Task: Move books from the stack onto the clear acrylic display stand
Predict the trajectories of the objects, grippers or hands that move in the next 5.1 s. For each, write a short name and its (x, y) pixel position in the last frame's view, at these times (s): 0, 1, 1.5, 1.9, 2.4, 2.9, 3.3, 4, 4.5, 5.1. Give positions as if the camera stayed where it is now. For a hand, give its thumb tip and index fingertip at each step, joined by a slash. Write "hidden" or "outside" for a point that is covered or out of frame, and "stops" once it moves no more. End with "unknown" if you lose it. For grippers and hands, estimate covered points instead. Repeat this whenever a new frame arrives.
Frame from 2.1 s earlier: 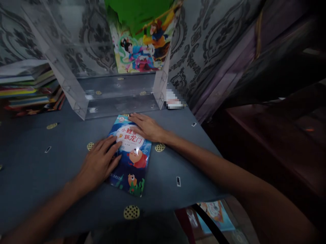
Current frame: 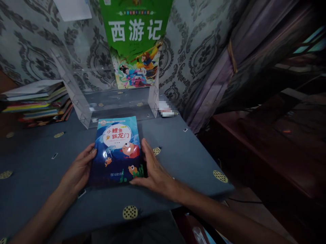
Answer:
blue carp picture book: (116, 150) (107, 97) outside (130, 2) outside (127, 16) (130, 27) (136, 45) (135, 47) (136, 48)
left hand: (101, 149)/(100, 143) (84, 105)/(89, 103) (89, 2)/(92, 25) (102, 12)/(102, 35) (100, 11)/(103, 29) (104, 23)/(106, 42) (110, 34)/(108, 51) (115, 53)/(109, 60) (111, 45)/(109, 49) (111, 43)/(109, 48)
right hand: (129, 184)/(142, 138) (138, 125)/(139, 121) (151, 57)/(151, 49) (151, 60)/(149, 53) (151, 59)/(149, 52) (152, 67)/(152, 62) (155, 67)/(154, 59) (159, 65)/(157, 58) (158, 44)/(153, 46) (158, 47)/(152, 51)

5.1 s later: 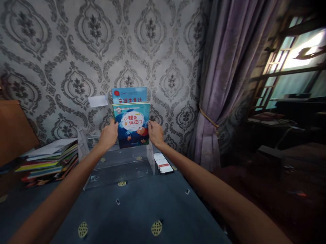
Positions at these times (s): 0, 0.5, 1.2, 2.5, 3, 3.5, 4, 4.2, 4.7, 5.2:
white manual booklet: (52, 146) (52, 146) (52, 146) (52, 146) (52, 146) (52, 146) (54, 146) (52, 147) (34, 172) (74, 243)
left hand: (117, 123)/(116, 124) (118, 127)/(118, 128) (117, 130)/(117, 132) (110, 204)/(114, 207) (108, 204)/(111, 208) (69, 171)/(73, 174) (45, 156)/(52, 148) (42, 156)/(51, 150) (39, 189)/(41, 190) (91, 221)/(99, 218)
right hand: (148, 123)/(145, 123) (148, 127)/(147, 126) (149, 130)/(146, 130) (107, 199)/(113, 203) (100, 196)/(107, 206) (98, 198)/(105, 208) (99, 196)/(105, 208) (99, 196)/(104, 208) (99, 201)/(104, 210) (108, 191)/(109, 196)

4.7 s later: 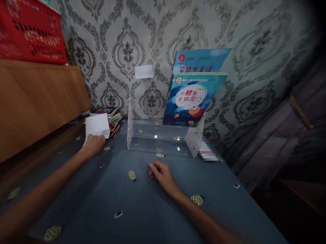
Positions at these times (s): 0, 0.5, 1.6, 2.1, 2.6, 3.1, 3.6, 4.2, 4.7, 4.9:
white manual booklet: (97, 127) (133, 183) (179, 198) (179, 198) (180, 199) (181, 195) (174, 192) (179, 196) stops
left hand: (101, 140)/(101, 141) (145, 174)/(147, 175) (169, 189)/(173, 174) (165, 187)/(165, 169) (197, 204)/(192, 187) (159, 186)/(162, 174) (154, 181)/(159, 169) (173, 203)/(171, 188) (173, 222)/(192, 207) (175, 221)/(190, 209)
right hand: (147, 162)/(149, 171) (156, 158)/(153, 162) (168, 197)/(168, 176) (194, 205)/(191, 181) (194, 205)/(190, 183) (171, 193)/(171, 177) (176, 183)/(177, 169) (189, 189)/(187, 177) (196, 190)/(190, 185) (194, 192)/(187, 188)

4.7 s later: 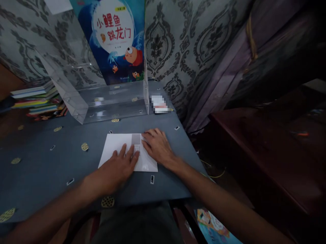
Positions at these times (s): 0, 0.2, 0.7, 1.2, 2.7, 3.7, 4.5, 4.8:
white manual booklet: (129, 152) (129, 151) (120, 172) (120, 173) (119, 161) stops
left hand: (122, 169)/(139, 153) (124, 167)/(139, 155) (105, 173)/(121, 175) (104, 173)/(119, 170) (109, 150)/(113, 142) (110, 150)/(113, 142) (112, 147)/(112, 135) (98, 128)/(101, 126)
right hand: (142, 140)/(141, 138) (139, 143)/(137, 141) (93, 160)/(90, 156) (121, 148)/(115, 139) (112, 142)/(108, 133) (121, 196)/(120, 158) (124, 168)/(123, 148) (123, 167)/(122, 148)

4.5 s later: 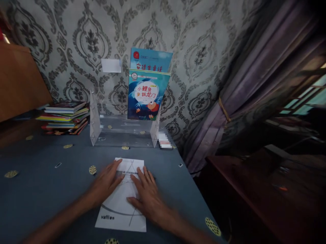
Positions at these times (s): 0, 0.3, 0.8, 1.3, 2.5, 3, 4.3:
white manual booklet: (125, 193) (124, 191) (124, 185) (129, 166) (132, 133) (145, 105) (144, 114)
left hand: (120, 174)/(121, 161) (113, 151)/(113, 150) (120, 163)/(123, 158) (119, 156)/(123, 152) (122, 137)/(126, 135) (129, 109)/(132, 105) (130, 112)/(131, 112)
right hand: (128, 201)/(130, 177) (128, 201)/(129, 177) (136, 182)/(140, 163) (140, 158)/(141, 160) (144, 135)/(147, 136) (162, 109)/(161, 113) (157, 120)/(156, 113)

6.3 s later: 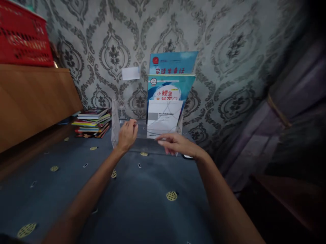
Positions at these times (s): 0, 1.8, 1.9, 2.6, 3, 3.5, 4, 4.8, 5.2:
black book with pink spine: (93, 113) (95, 112) (96, 112) (94, 112) (92, 113) (90, 120) (91, 131) (114, 171) (121, 174)
left hand: (136, 125)/(137, 122) (95, 117)/(94, 116) (94, 115)/(92, 116) (95, 117)/(93, 118) (90, 124)/(95, 117) (94, 132)/(96, 127) (93, 144)/(96, 142) (115, 167)/(116, 166) (107, 167)/(107, 164)
right hand: (158, 141)/(157, 143) (126, 174)/(124, 179) (126, 174)/(125, 179) (127, 174)/(124, 179) (127, 173)/(126, 180) (126, 173)/(126, 180) (126, 174)/(127, 181) (135, 156)/(132, 160) (139, 161)/(135, 160)

